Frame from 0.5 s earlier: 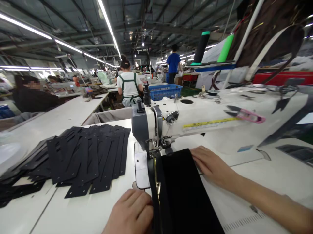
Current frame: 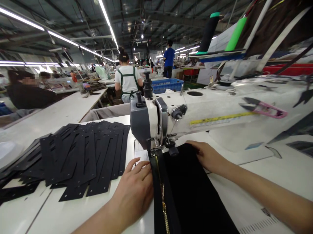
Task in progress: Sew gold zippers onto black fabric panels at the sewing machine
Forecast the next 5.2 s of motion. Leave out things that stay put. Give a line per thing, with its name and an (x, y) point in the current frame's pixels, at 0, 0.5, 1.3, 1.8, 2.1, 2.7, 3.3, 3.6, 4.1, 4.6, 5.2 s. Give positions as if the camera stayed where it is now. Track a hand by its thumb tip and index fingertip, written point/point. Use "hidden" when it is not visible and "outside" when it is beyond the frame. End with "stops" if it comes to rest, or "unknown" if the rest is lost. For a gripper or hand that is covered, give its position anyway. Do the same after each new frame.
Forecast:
black fabric panel with gold zipper: (186, 192) (189, 193) (192, 206) (190, 192) (186, 177) (186, 177) (181, 167) (178, 161) (176, 157) (176, 159) (172, 150)
left hand: (153, 184)/(159, 181) (152, 187)/(158, 179) (150, 181)/(161, 173) (147, 179)/(159, 168) (148, 185)/(160, 176) (153, 183)/(162, 178) (153, 173)/(160, 171) (153, 170)/(160, 168) (151, 168)/(158, 167) (152, 171)/(160, 165) (150, 174)/(156, 167)
right hand: (189, 154)/(184, 153) (183, 148)/(182, 147) (167, 175)/(158, 161) (164, 170)/(155, 163) (166, 205)/(162, 193) (167, 201)/(160, 175) (164, 178)/(157, 162) (162, 168)/(154, 159) (162, 157)/(156, 159) (159, 155)/(161, 158) (167, 169)/(160, 169)

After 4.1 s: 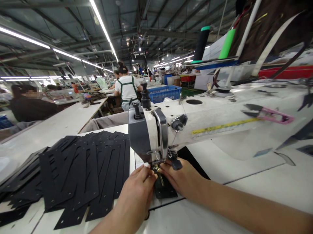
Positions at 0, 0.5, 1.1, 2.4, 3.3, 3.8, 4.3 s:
black fabric panel with gold zipper: (180, 169) (181, 170) (176, 162) (178, 164) (173, 162) (195, 172) (184, 168)
left hand: (154, 183)/(161, 181) (155, 186)/(163, 178) (153, 191)/(159, 182) (151, 188)/(159, 181) (152, 174)/(157, 175) (157, 195)/(160, 182) (169, 194)/(172, 203)
right hand: (165, 169)/(159, 172) (162, 166)/(165, 169) (171, 184)/(164, 184) (167, 181)/(159, 173) (163, 171)/(158, 174) (183, 202)/(175, 190) (175, 208)/(162, 206)

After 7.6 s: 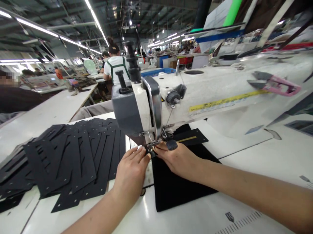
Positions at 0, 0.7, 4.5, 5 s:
right hand: (160, 153)/(154, 156) (159, 152)/(149, 155) outside unknown

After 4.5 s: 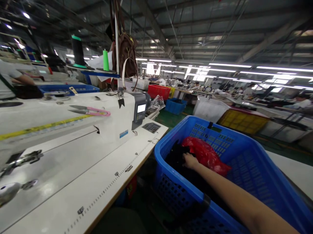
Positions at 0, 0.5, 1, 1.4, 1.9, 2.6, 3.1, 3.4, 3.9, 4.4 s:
black fabric panel with gold zipper: (179, 159) (193, 158) outside outside outside outside (46, 231) (70, 221) (55, 221) (57, 230)
right hand: (182, 163)/(182, 160) (191, 141)/(192, 145) (108, 206)/(99, 210) (73, 181)/(75, 178) (45, 229)/(36, 226) (61, 175)/(76, 172) outside (76, 166)/(86, 168) (41, 209)/(34, 191) outside/(15, 218)

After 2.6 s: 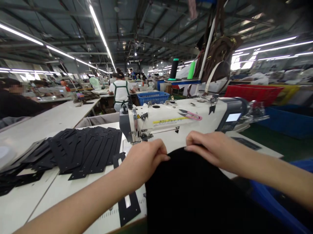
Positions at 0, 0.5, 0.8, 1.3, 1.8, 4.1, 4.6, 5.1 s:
black fabric panel with gold zipper: (191, 195) (165, 175) (171, 180) (166, 173) (165, 179) (164, 168) (160, 165) (158, 157)
black slotted zipper facing strip: (125, 192) (125, 192) (125, 192) (125, 192) hidden (136, 184) (145, 180) (146, 174)
left hand: (166, 157)/(164, 157) (141, 177)/(148, 172) (160, 208)/(152, 164) (159, 204)/(151, 160) unknown
right hand: (188, 148)/(191, 151) (163, 190)/(163, 190) (169, 147)/(174, 151) (157, 162)/(153, 150) (151, 169)/(146, 159) (147, 172)/(141, 158) (148, 171)/(137, 159) (147, 164)/(136, 152)

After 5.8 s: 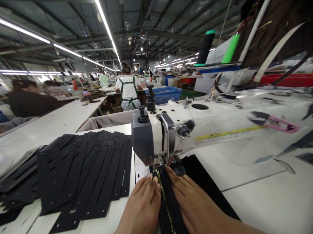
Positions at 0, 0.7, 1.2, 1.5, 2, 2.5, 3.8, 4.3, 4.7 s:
black fabric panel with gold zipper: (198, 192) (194, 195) (194, 196) (203, 203) (204, 203) (199, 188) (190, 175) (190, 176) (190, 173)
black slotted zipper facing strip: (167, 203) (168, 206) (168, 210) (170, 217) (174, 215) (169, 199) (163, 187) (166, 187) (167, 186)
left hand: (157, 196)/(163, 187) (157, 193)/(164, 184) (155, 183)/(161, 181) (153, 203)/(165, 196) (158, 207)/(168, 201) (159, 204)/(165, 197) (153, 201)/(163, 188) (158, 197)/(165, 189) (159, 195)/(165, 189)
right hand: (178, 203)/(159, 182) (175, 200)/(159, 177) (173, 190)/(158, 176) outside outside (185, 229)/(169, 227) (172, 183)/(167, 186) (167, 179)/(163, 180) (167, 168)/(166, 171)

